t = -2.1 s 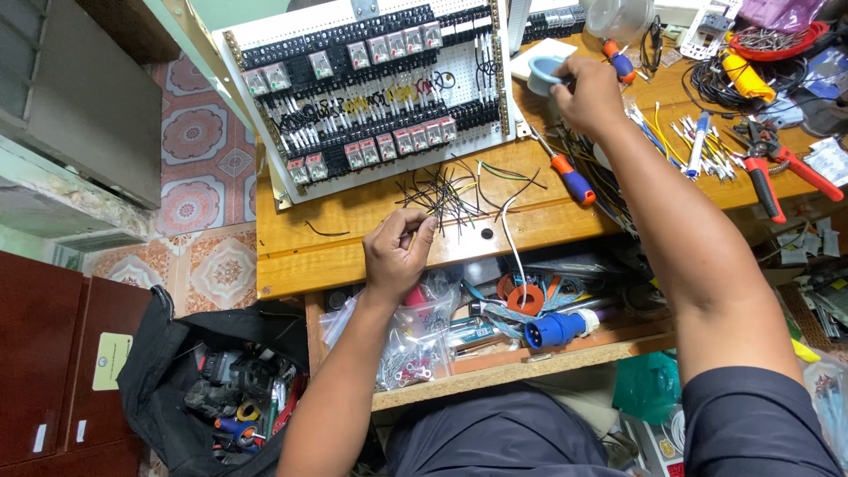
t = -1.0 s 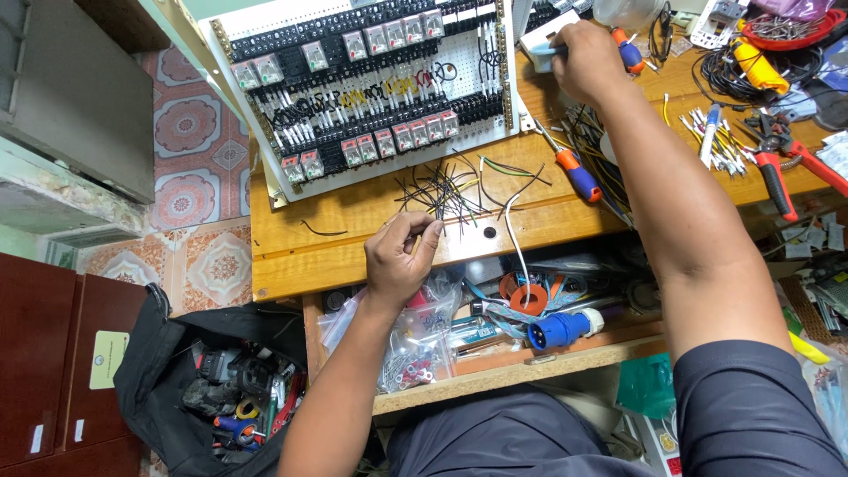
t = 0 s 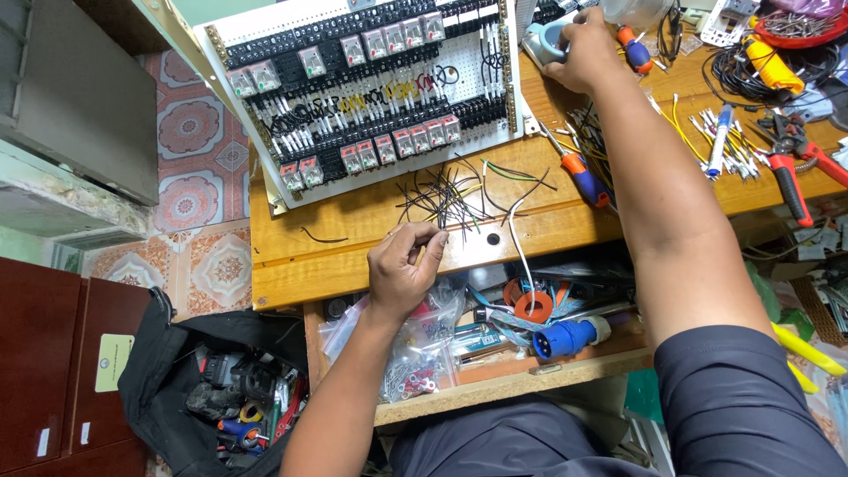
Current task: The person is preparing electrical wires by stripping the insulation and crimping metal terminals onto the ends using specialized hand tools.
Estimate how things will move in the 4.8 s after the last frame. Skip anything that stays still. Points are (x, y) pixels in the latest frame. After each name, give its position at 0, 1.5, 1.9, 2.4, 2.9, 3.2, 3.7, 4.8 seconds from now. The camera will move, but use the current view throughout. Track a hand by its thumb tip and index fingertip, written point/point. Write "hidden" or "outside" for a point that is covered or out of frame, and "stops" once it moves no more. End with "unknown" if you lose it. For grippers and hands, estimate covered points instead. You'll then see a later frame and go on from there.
small blue cup of metal terminals: (553, 42) (580, 209) (588, 217) stops
short wire with white sleeve: hidden hidden hidden (457, 239) (470, 243) (473, 232) (473, 237) (473, 227)
left hand: (443, 234)/(438, 234) (425, 232)/(439, 221) (437, 230)/(448, 222) (446, 235)/(439, 223) (467, 249)/(463, 227) (463, 240)/(468, 222) (466, 240)/(468, 234) (455, 233)/(455, 227)
right hand: (543, 67)/(564, 46) (573, 239)/(592, 230) (551, 241)/(573, 223) (477, 228)/(474, 222) (478, 244)/(481, 222) (484, 232)/(491, 212) (482, 231)/(491, 212) (489, 222)/(497, 209)

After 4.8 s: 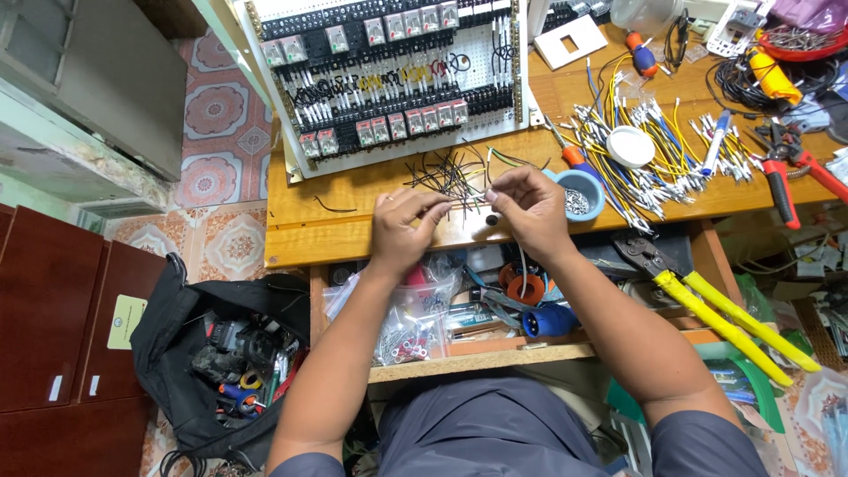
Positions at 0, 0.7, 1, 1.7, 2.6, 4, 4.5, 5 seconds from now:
short wire with white sleeve: (464, 200) (411, 187) (455, 210) (465, 219) (463, 216) hidden hidden hidden
left hand: (448, 206)/(448, 201) (413, 189)/(412, 179) (449, 215)/(456, 206) (461, 221)/(468, 217) (449, 223)/(453, 220) (465, 227)/(454, 188) (446, 205)/(438, 180) (442, 202)/(436, 182)
right hand: (478, 195)/(486, 184) (453, 239)/(445, 223) (468, 210)/(463, 189) (472, 212)/(472, 212) (478, 210)/(474, 212) (522, 211)/(519, 205) (695, 144)/(704, 154) (685, 148)/(716, 149)

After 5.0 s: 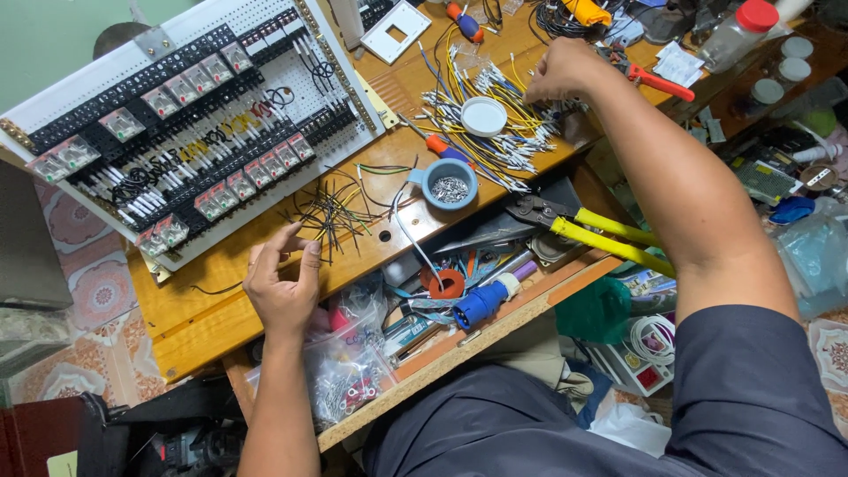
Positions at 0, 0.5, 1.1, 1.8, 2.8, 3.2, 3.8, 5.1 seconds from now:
red-handled snips: (641, 76) (641, 76) (641, 76) (641, 76) (641, 76) (619, 87) (657, 55) (287, 267)
short wire with white sleeve: hidden hidden hidden hidden (294, 243) (292, 236) (291, 241) (265, 263)
left hand: (313, 243)/(298, 225) (309, 247)/(296, 230) (264, 243)/(266, 227) (268, 244)/(258, 228) (275, 247)/(281, 226) (290, 245)/(298, 229) (291, 243)/(303, 231) (266, 256)/(266, 251)
right hand: (525, 98)/(548, 92) (499, 79)/(519, 89) (350, 212)/(348, 203) (311, 199)/(309, 198) (445, 168)/(446, 153) (597, 107)/(630, 56) (643, 69)/(666, 26) (318, 280)/(267, 245)

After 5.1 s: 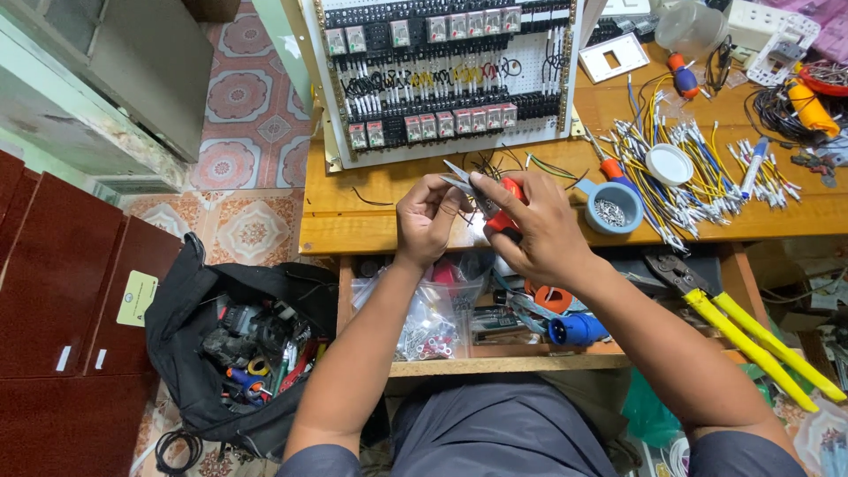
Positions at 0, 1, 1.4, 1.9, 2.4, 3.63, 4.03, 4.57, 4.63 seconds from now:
red-handled snips: (493, 203) (496, 204) (499, 203) (496, 221) (498, 216) (504, 206) (355, 224) (334, 204) (334, 212)
left hand: (459, 188)/(461, 184) (467, 192)/(468, 191) (467, 192)/(469, 196) (467, 193)/(472, 195) (461, 189)/(467, 188) (459, 190)/(467, 183) (372, 256)/(349, 213) (469, 198)/(472, 168) (469, 197)/(473, 168)
right hand: (489, 228)/(476, 178) (494, 227)/(477, 179) (497, 225)/(479, 178) (492, 244)/(479, 183) (495, 245)/(474, 184) (503, 237)/(482, 170) (365, 240)/(334, 197) (336, 229)/(333, 188) (334, 232)/(331, 191)

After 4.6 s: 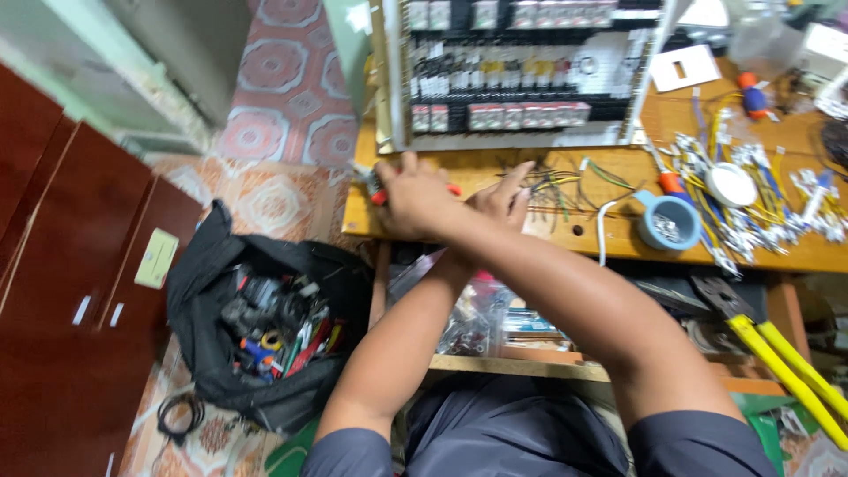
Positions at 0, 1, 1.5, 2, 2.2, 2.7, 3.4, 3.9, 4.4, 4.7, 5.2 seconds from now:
short wire with white sleeve: hidden hidden (536, 182) (551, 181) (553, 179) (550, 181) (555, 195) (566, 206) stops
left hand: (523, 192)/(534, 162) (533, 189)/(530, 178) (535, 184)/(537, 182) (551, 182)/(558, 179) (547, 181)/(559, 176) (545, 182)/(558, 178) (554, 193)/(560, 186) (560, 206)/(567, 203) (561, 211)/(566, 205) stops
right hand: (380, 211)/(381, 168) (390, 215)/(384, 151) (678, 214)/(679, 208) (673, 231)/(672, 219) (677, 228)/(677, 219) (692, 226)/(685, 216) (670, 206)/(671, 191) (582, 196)/(582, 180) (572, 194)/(572, 180) (570, 193)/(571, 180) (573, 198)/(578, 185)

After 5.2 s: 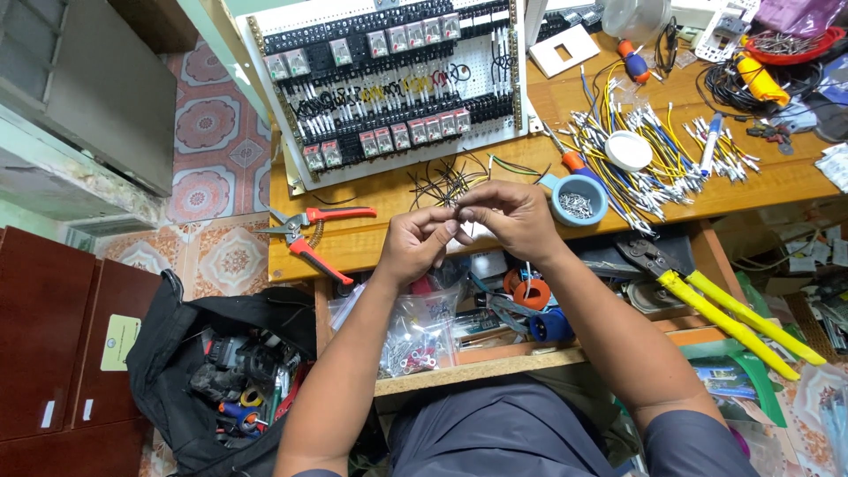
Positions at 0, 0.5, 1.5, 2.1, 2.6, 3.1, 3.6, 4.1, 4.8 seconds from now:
yellow-handled crimping tool: (700, 293) (700, 293) (700, 293) (700, 293) (700, 300) (707, 299) (805, 294) (618, 245) (559, 241)
short wire with white sleeve: (456, 216) (455, 216) (453, 216) (446, 215) (444, 215) (443, 213) (445, 209) (454, 222) (452, 256)
left hand: (455, 224)/(462, 214) (455, 223)/(461, 214) (456, 222)/(464, 201) (447, 223)/(454, 203) (443, 223)/(448, 207) (443, 221)/(448, 205) (448, 218)/(450, 199) (456, 228)/(460, 213) (450, 264)/(456, 248)
right hand: (458, 209)/(459, 196) (455, 211)/(458, 200) (459, 216)/(456, 215) (554, 253)/(555, 233) (716, 346)/(733, 295) (706, 323)/(716, 278) (771, 303)/(744, 290) (612, 252)/(589, 185) (571, 243)/(534, 207)

